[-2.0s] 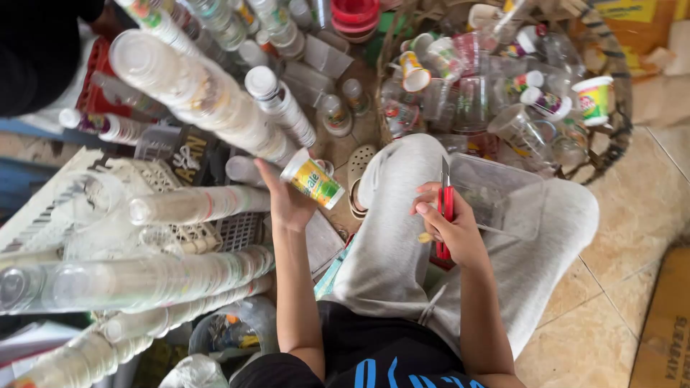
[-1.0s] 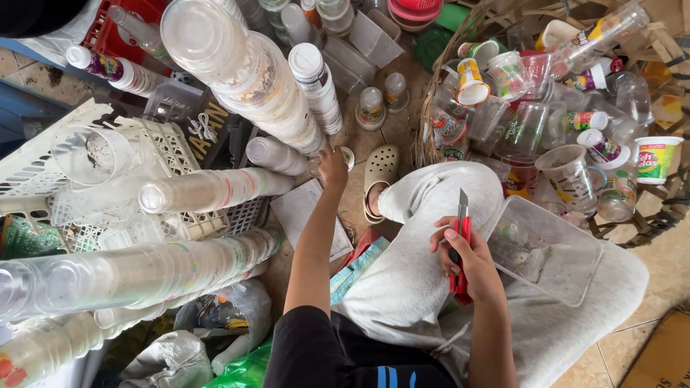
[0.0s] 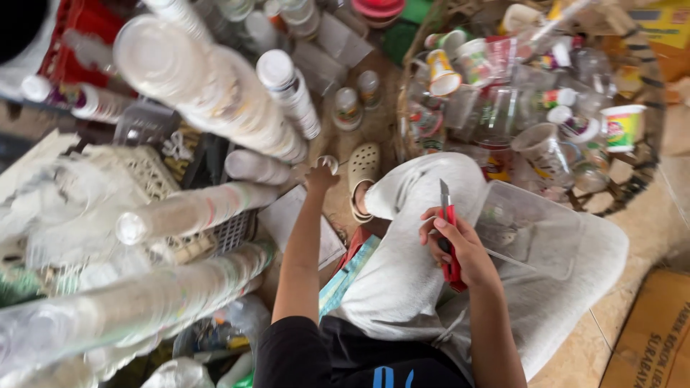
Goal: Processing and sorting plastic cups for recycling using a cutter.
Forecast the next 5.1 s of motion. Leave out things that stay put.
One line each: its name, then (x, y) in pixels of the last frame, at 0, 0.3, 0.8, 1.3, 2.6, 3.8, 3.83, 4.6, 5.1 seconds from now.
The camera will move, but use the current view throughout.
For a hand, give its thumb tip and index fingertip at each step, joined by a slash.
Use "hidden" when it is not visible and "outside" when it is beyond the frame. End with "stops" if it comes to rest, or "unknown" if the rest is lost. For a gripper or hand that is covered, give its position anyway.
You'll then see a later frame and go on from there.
yellow-green labelled plastic cup: (328, 165) (341, 172) (376, 191) stops
orange-yellow labelled plastic cup: (442, 72) (442, 72) (446, 88) (569, 95) outside outside outside outside outside
red utility cutter: (450, 237) (517, 259) (647, 272) (651, 286) outside (595, 295) (595, 296) (622, 308) (604, 303)
left hand: (338, 178)/(326, 166) (349, 173)/(340, 178) (427, 110)/(422, 80) (509, 101)/(507, 87) outside/(676, 307) (683, 273)/(629, 218) (680, 273)/(626, 219) (650, 274)/(594, 237) (657, 281)/(604, 237)
right hand: (439, 219)/(426, 216) (529, 240)/(502, 234) (670, 258)/(646, 245) (671, 271)/(656, 259) (681, 304)/(689, 292) (606, 321)/(564, 291) (606, 321)/(565, 293) (625, 319)/(580, 315) (617, 318)/(568, 311)

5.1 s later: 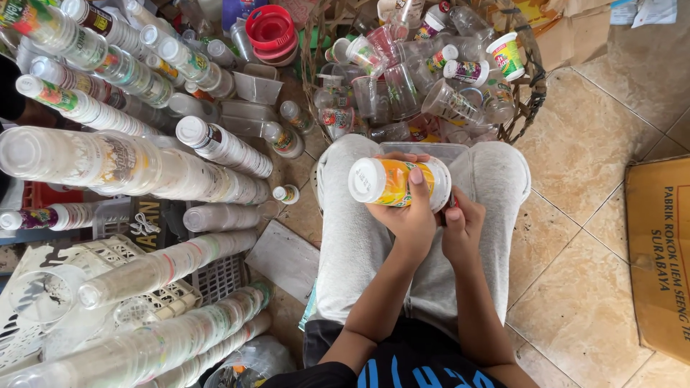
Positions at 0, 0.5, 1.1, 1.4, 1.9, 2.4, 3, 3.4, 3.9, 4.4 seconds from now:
orange-yellow labelled plastic cup: (399, 183) (395, 182) (381, 170) (383, 168) (383, 160) (373, 158) (370, 157) (396, 178) (384, 169) (397, 163)
red utility cutter: (451, 202) (445, 209) (515, 190) (505, 190) (476, 187) (454, 204) (455, 212) (479, 213) (477, 201) (459, 202)
left hand: (424, 166)/(387, 153) (416, 167)/(380, 154) (400, 156)/(369, 146) (402, 155)/(374, 143) (403, 150)/(381, 144) (391, 145)/(368, 142) (387, 146)/(364, 140) (434, 166)/(391, 150) (412, 155)/(380, 137) (420, 145)/(386, 131)
right hand: (451, 208)/(440, 221) (447, 199)/(433, 223) (491, 199)/(498, 195) (492, 197)/(501, 200) (457, 184)/(463, 199) (440, 220)/(456, 213) (434, 228)/(455, 219) (505, 216)/(468, 218) (488, 192)/(459, 171) (453, 210)/(464, 180)

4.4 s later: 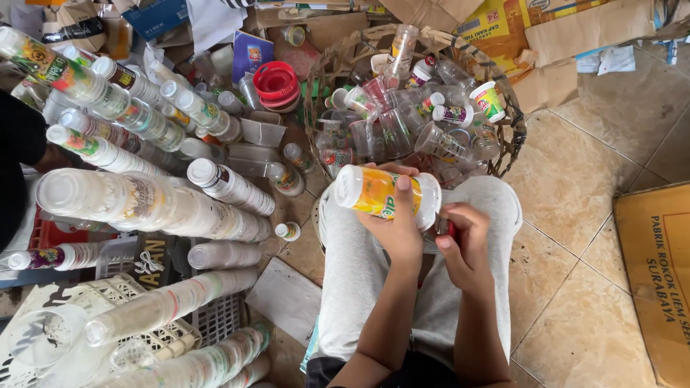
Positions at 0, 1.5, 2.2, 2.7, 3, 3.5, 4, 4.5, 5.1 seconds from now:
orange-yellow labelled plastic cup: (386, 194) (395, 214) (399, 216) (396, 219) (393, 217) (398, 220) (401, 220) (405, 230) (408, 227)
red utility cutter: (447, 228) (452, 233) (453, 234) (453, 237) (450, 240) (456, 239) (456, 235) (464, 243) (466, 242)
left hand: (406, 177)/(375, 166) (418, 200)/(389, 191) (424, 205)/(391, 193) (418, 208)/(387, 196) (413, 205)/(384, 194) (422, 210)/(391, 197) (427, 214)/(396, 198) (434, 229)/(396, 210) (437, 223)/(405, 206)
right hand: (442, 236)/(450, 208) (446, 235)/(445, 249) (451, 231)/(450, 253) (453, 237)/(453, 258) (448, 242)/(450, 260) (454, 237)/(455, 259) (456, 232)/(459, 257) (463, 246)/(465, 267) (468, 239)/(459, 257)

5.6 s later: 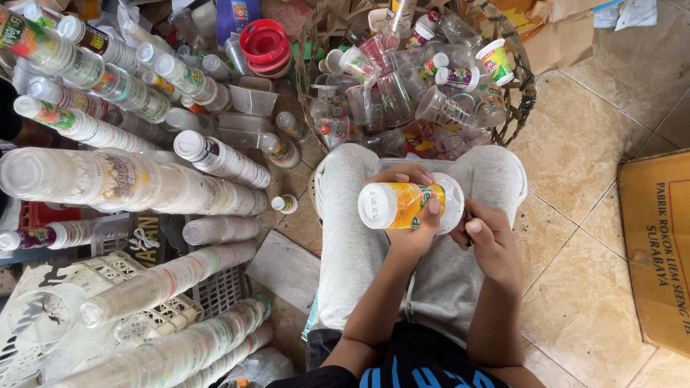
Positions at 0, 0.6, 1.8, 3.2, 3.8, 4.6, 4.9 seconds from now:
left hand: (446, 204)/(405, 183) (443, 198)/(403, 183) (435, 214)/(380, 169) (425, 188)/(369, 176) (438, 184)/(379, 176) (436, 188)/(376, 183) (435, 189)/(377, 184)
right hand: (470, 216)/(460, 237) (469, 208)/(459, 232) (465, 224)/(459, 232) (445, 236)/(442, 229) (455, 230)/(447, 229) (454, 228)/(441, 221) (451, 226)/(437, 210)

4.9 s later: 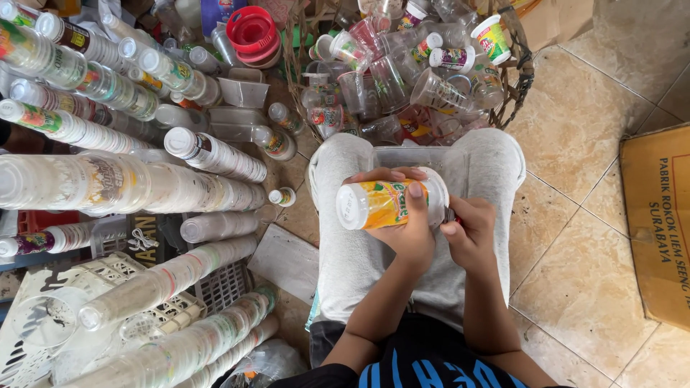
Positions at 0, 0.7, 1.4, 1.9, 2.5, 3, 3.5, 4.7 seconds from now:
left hand: (424, 184)/(365, 181) (419, 183)/(361, 177) (424, 179)/(368, 175) (422, 184)/(365, 178) (427, 188)/(372, 174) (415, 188)/(363, 180) (432, 196)/(380, 180) (433, 210)/(388, 189)
right hand: (443, 220)/(430, 203) (442, 216)/(433, 215) (448, 200)/(445, 227) (450, 212)/(440, 232) (449, 220)/(441, 236) (442, 211)/(437, 231) (455, 213)/(442, 227) (455, 216)/(453, 244)

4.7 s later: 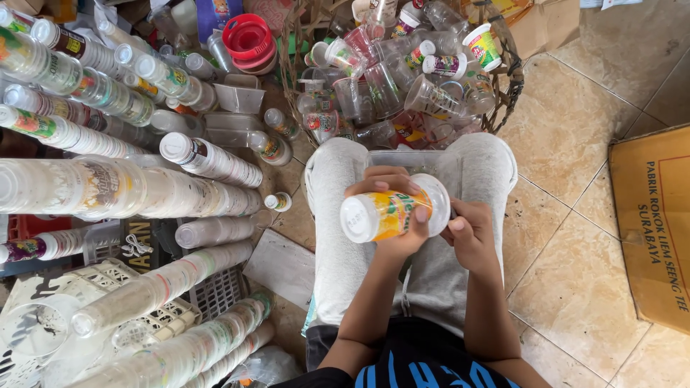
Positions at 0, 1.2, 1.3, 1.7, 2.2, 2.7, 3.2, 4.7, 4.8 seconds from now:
orange-yellow labelled plastic cup: (394, 212) (399, 215) (403, 220) (401, 206) (391, 190) (379, 182) (375, 183) (369, 192) (372, 194)
red utility cutter: (452, 219) (454, 220) (458, 221) (456, 217) (438, 214) (430, 209) (430, 207) (432, 216) (431, 214)
left hand: (432, 210)/(387, 190) (437, 219)/(404, 199) (442, 226)/(410, 204) (446, 228)/(392, 175) (436, 194)/(384, 158) (398, 176)/(354, 146) (400, 159)/(355, 157) (389, 168)/(345, 165) (392, 169)/(348, 166)
right hand: (454, 217)/(452, 245) (459, 216)/(457, 240) (463, 213)/(457, 238) (460, 215)/(455, 236) (441, 219)/(425, 222) (425, 213)/(414, 204) (417, 205)/(420, 214) (416, 211)/(420, 215) (419, 211)/(422, 217)

